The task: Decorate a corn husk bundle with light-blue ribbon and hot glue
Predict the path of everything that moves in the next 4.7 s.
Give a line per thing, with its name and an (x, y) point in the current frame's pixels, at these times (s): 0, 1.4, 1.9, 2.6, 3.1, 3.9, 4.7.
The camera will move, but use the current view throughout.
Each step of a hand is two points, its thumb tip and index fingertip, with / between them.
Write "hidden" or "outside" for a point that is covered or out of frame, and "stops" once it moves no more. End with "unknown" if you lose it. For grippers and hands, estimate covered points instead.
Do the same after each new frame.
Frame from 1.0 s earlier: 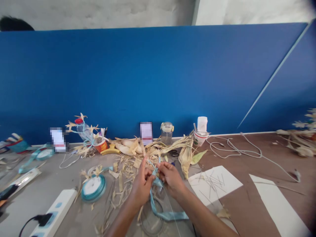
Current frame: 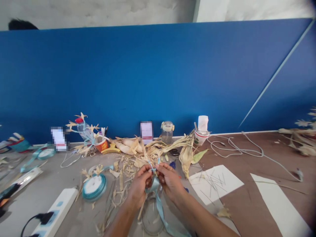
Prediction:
corn husk flower stem with light-blue ribbon: (153, 171) (145, 168) stops
dark blue hot glue gun: (173, 169) (173, 169) (169, 175) (173, 174) (172, 175) (171, 175) (180, 166)
left hand: (154, 171)/(153, 171) (144, 165)/(141, 168) (142, 165)/(139, 168) (145, 167)/(144, 168) (145, 166)/(142, 169) (142, 166)/(139, 168) (145, 165)/(142, 169)
right hand: (156, 165)/(160, 170) (155, 175)/(154, 182) (170, 176)/(171, 177) (148, 164)/(149, 168) (150, 167)/(149, 169) (177, 187)/(173, 167) (172, 176)/(171, 172)

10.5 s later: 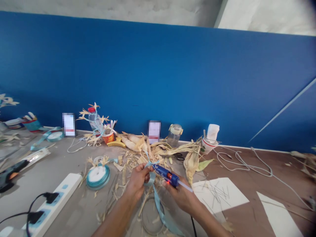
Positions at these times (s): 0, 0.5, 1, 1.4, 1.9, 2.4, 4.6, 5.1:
corn husk flower stem with light-blue ribbon: (149, 167) (149, 167) (149, 167) (149, 167) (148, 165) (153, 167) (155, 167) (156, 165)
dark blue hot glue gun: (168, 176) (166, 176) (166, 176) (171, 175) (172, 179) hidden (190, 179) (190, 179)
left hand: (152, 167)/(152, 170) (153, 168)/(151, 170) (152, 167)/(151, 170) (152, 166)/(150, 168) (150, 165)/(149, 164) (154, 167)/(153, 168) (150, 164)/(151, 157) (148, 161)/(148, 159)
right hand: (164, 181)/(162, 174) (163, 181)/(161, 173) (164, 181)/(161, 175) (169, 183)/(166, 173) (178, 188)/(175, 178) (159, 165)/(156, 172) (158, 165)/(155, 167) (162, 161)/(160, 161)

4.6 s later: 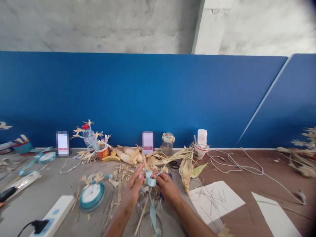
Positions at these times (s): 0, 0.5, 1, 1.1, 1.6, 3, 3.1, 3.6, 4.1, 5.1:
corn husk flower stem with light-blue ribbon: (150, 178) (151, 176) (149, 180) (149, 180) (147, 181) (142, 177) (141, 177) (141, 176) (141, 175) (148, 182)
left hand: (144, 175)/(145, 168) (142, 173)/(143, 170) (148, 178)/(149, 176) (150, 180)/(148, 178) (149, 179)/(148, 179) (140, 174)/(140, 174) (141, 175)/(139, 175) (140, 173)/(139, 174) (140, 173)/(138, 173) (148, 182)/(146, 181)
right hand: (153, 175)/(150, 178) (156, 171)/(155, 171) (151, 178)/(149, 176) (150, 178)/(149, 177) (147, 182)/(147, 178) (147, 176)/(145, 174) (144, 182)/(143, 176) (138, 202)/(139, 199) (139, 206)/(137, 196) (172, 166)/(173, 171)

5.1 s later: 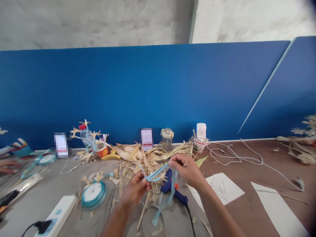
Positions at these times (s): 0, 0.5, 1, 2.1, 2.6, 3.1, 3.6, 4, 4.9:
left hand: (147, 179)/(146, 178) (148, 180)/(146, 178) (150, 178)/(148, 176) (146, 176)/(145, 177) (145, 174)/(146, 175) (145, 176)/(146, 182) (146, 174)/(146, 178) (144, 172)/(143, 177) (148, 177)/(149, 169)
right hand: (171, 161)/(172, 167) (157, 175)/(156, 177) (157, 180)/(153, 173) (146, 180)/(149, 181) (147, 175)/(147, 175) (150, 175)/(147, 178) (150, 174)/(149, 178) (146, 181)/(148, 181) (145, 179)/(147, 178)

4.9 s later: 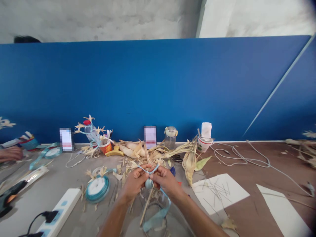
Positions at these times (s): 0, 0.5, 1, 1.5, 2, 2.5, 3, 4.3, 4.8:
corn husk flower stem with light-blue ribbon: (150, 174) (152, 170) (152, 170) (154, 170) (155, 171) (155, 168) (152, 171) stops
left hand: (151, 174)/(153, 167) (150, 170)/(153, 169) (151, 172)/(152, 175) (154, 176)/(156, 180) (155, 177)/(157, 181) (151, 172)/(153, 172) (151, 171)/(150, 173) (151, 171)/(150, 177) (149, 169)/(152, 171)
right hand: (149, 176)/(150, 175) (154, 169)/(155, 170) (154, 169)/(155, 169) (156, 169)/(156, 170) (157, 170)/(158, 174) (158, 167)/(159, 170) (153, 172)/(154, 175) unknown

